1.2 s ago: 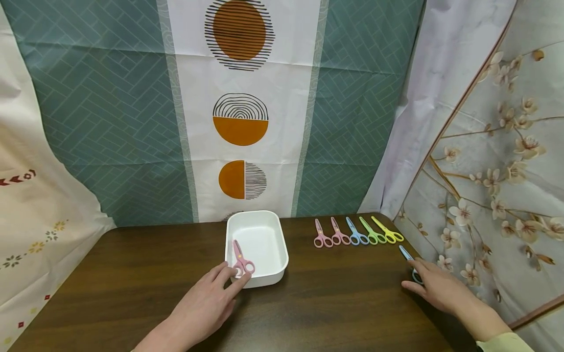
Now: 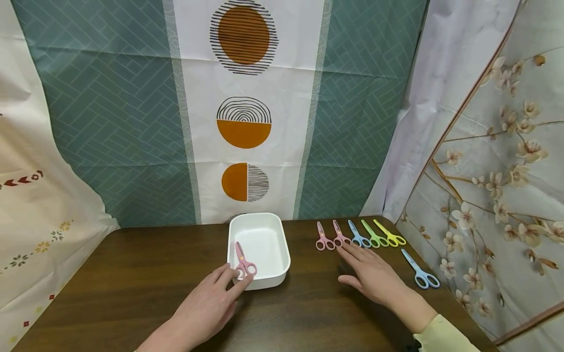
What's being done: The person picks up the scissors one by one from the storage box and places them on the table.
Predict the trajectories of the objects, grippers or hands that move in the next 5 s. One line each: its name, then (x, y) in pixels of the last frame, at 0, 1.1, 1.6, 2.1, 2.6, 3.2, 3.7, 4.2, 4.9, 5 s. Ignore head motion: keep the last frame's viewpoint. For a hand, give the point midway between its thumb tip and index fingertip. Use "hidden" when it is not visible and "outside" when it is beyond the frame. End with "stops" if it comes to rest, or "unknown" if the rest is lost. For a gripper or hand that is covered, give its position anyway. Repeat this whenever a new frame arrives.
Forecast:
right hand: (337, 263) (293, 255) (278, 254) (263, 255) (252, 259) (243, 266) (242, 271) stops

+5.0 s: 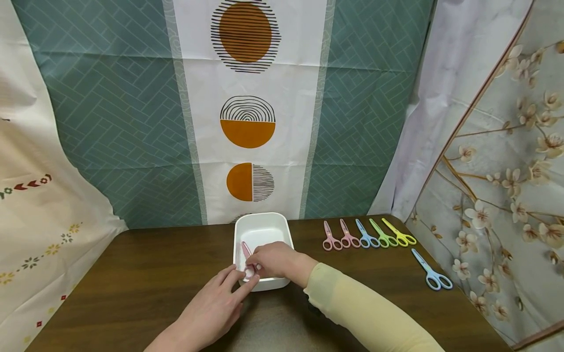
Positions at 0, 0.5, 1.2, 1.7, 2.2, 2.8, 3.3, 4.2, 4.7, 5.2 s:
pink scissors: (249, 260) (253, 256) (255, 256) (255, 255) (255, 254) (257, 253) (259, 248) (283, 237) (304, 244) (324, 258)
right hand: (249, 273) (255, 267) (257, 271) (257, 273) (256, 269) (257, 267) (260, 262) (281, 253) (303, 260) (323, 273)

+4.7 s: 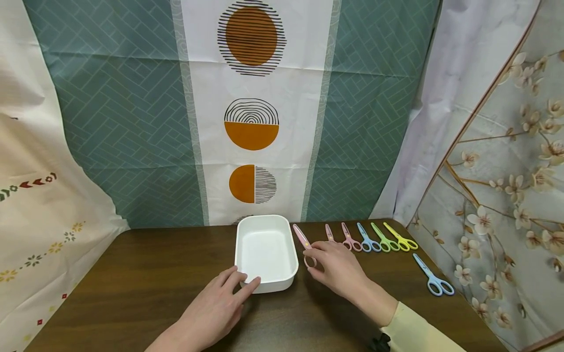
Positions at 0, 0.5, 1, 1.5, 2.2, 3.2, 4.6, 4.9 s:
pink scissors: (307, 246) (326, 260) (332, 276) (334, 278) (334, 278) (352, 279) (408, 278) (411, 277)
right hand: (304, 262) (324, 276) (331, 293) (333, 295) (331, 303) (347, 306) (398, 296) (401, 295)

